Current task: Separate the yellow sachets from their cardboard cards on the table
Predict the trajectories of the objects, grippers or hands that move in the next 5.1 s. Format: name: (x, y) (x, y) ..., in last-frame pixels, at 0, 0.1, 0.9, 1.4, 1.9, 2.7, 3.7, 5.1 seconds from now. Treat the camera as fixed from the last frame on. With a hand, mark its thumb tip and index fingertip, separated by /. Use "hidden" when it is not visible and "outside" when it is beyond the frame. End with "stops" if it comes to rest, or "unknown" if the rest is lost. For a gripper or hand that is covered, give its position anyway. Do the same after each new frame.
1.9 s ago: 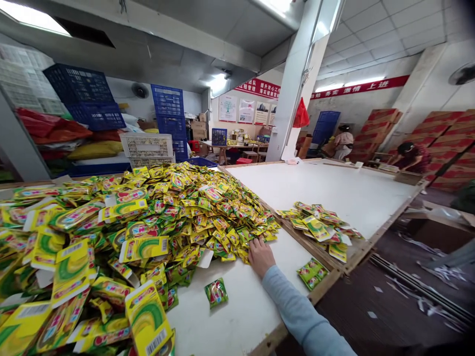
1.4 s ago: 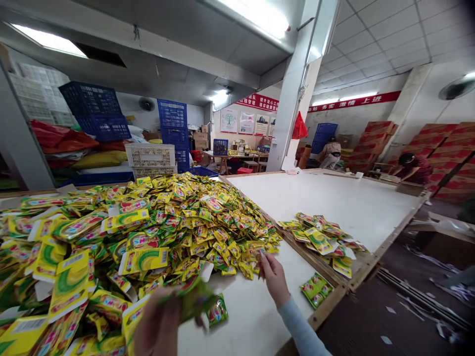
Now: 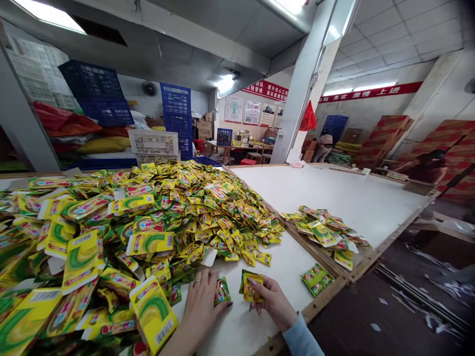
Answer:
green sachet with red print: (222, 292) (222, 292) (232, 323) (232, 323) (232, 323) (232, 323) (232, 323) (245, 278)
bunch of yellow and green sachets: (252, 287) (250, 288) (244, 288) (236, 289) (252, 269) (235, 294) hidden hidden
yellow cardboard sleeve: hidden hidden hidden (217, 289) (226, 291) (228, 308) hidden hidden
yellow cardboard sleeve with barcode: (154, 313) (154, 313) (154, 313) (154, 313) (154, 313) (154, 313) (154, 313) (189, 311)
left hand: (227, 300)/(219, 277) (229, 302)/(223, 282) (230, 303)/(232, 285) (219, 304)/(217, 276) (233, 316)/(239, 306) (242, 333)/(237, 321) (214, 308)/(208, 292) (186, 324)/(201, 287)
right hand: (251, 280)/(249, 285) (248, 282)/(247, 287) (242, 279)/(240, 280) (233, 283)/(235, 286) (248, 270)/(247, 263) (243, 291)/(239, 295) (263, 263)/(260, 254) (248, 279)/(245, 277)

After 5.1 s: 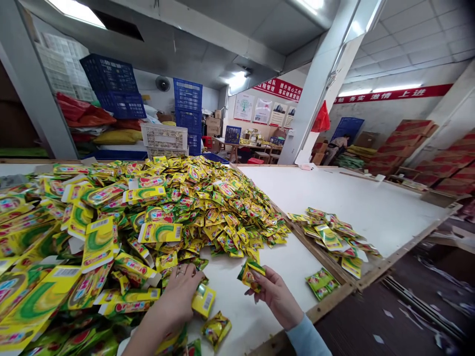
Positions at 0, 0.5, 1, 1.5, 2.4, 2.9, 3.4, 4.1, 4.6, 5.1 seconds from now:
green sachet with red print: (252, 274) (241, 274) (244, 267) (238, 294) hidden hidden hidden hidden hidden hidden
yellow cardboard sleeve with barcode: (200, 299) (230, 259) (224, 288) (227, 300) hidden hidden hidden hidden hidden hidden
bunch of green sachets: hidden hidden (198, 294) (198, 294) (198, 294) (203, 297) (221, 277) (263, 292) (252, 288) (250, 274)
yellow cardboard sleeve: hidden hidden hidden hidden hidden hidden hidden (177, 236) (228, 261) (213, 281)
left hand: (193, 311)/(207, 278) (221, 263)/(227, 251) (248, 305)/(239, 299) (251, 334)/(244, 318) (218, 335)/(218, 316) (196, 255)/(193, 256) (219, 264)/(217, 270) (170, 242)/(176, 231) (217, 272)/(219, 246) (231, 274)/(228, 270)
right hand: (255, 275)/(251, 273) (244, 295)/(233, 288) (250, 271)/(248, 268) (247, 297)/(239, 296) (275, 248)/(273, 243) (207, 298)/(212, 287) (224, 272)/(228, 257) (243, 294)/(246, 281) (237, 294)/(238, 283) (246, 279)/(245, 271)

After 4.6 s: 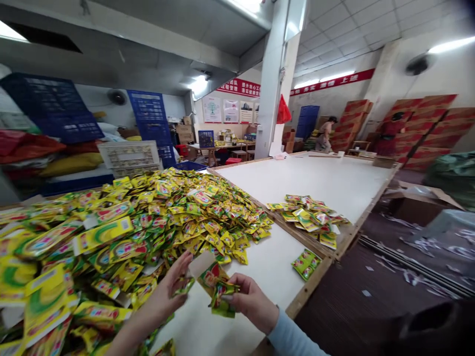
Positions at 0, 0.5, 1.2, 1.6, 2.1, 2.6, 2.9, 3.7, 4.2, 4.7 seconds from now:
bunch of green sachets: (225, 299) (209, 290) (199, 302) hidden hidden hidden hidden hidden hidden hidden
yellow cardboard sleeve: (209, 273) (194, 300) (210, 309) (217, 320) hidden hidden hidden hidden hidden hidden
bunch of green sachets: hidden hidden hidden hidden hidden hidden (209, 266) (206, 274) (212, 329) (219, 317)
yellow cardboard sleeve: outside outside outside outside outside outside outside outside (171, 336) outside
left hand: (194, 291)/(199, 260) (212, 286)/(211, 282) (227, 329)/(224, 316) (232, 355)/(233, 309) (172, 278)/(181, 265) (170, 273)/(176, 272) (176, 269)/(181, 260) (176, 315)/(175, 285) outside/(191, 338) (183, 338)/(186, 331)
right hand: (221, 305)/(224, 293) (225, 288)/(224, 279) (225, 304)/(210, 296) (227, 336)/(216, 340) (293, 213)/(290, 213) (184, 291)/(190, 281) (209, 269)/(212, 270) (209, 271)/(204, 271) (220, 314)/(211, 313) (219, 316)/(214, 319)

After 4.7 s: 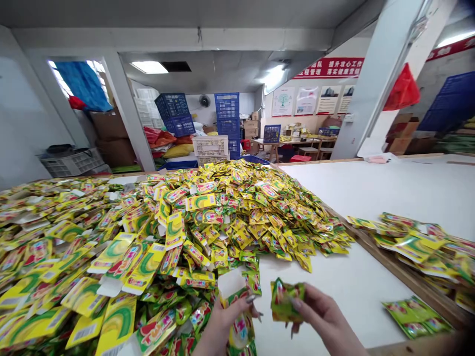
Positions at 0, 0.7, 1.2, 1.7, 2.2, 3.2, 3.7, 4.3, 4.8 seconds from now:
bunch of green sachets: (287, 301) (270, 312) (277, 332) hidden hidden hidden hidden hidden hidden
yellow cardboard sleeve: (237, 307) (260, 329) (265, 337) (278, 348) (325, 322) (404, 279) stops
green sachets with red print: (252, 282) (252, 282) (252, 282) (252, 282) (252, 282) (255, 274) (276, 295) (284, 314) (267, 321)
yellow cardboard sleeve: (197, 280) (197, 280) (197, 280) (197, 280) (197, 280) (197, 280) (197, 280) (222, 286) (245, 292)
left hand: (254, 296)/(254, 294) outside/(275, 347) outside/(288, 343) outside/(288, 301) (215, 279)/(221, 268) (249, 279)/(249, 272) (243, 299)/(247, 280) (209, 288)/(217, 277) (242, 302)/(230, 272)
right hand: (288, 300)/(281, 299) (283, 316)/(271, 314) (289, 338)/(279, 334) outside (354, 248)/(352, 241) (261, 281)/(262, 291) (279, 299)/(273, 297) (286, 313)/(276, 305) (267, 319)/(257, 317)

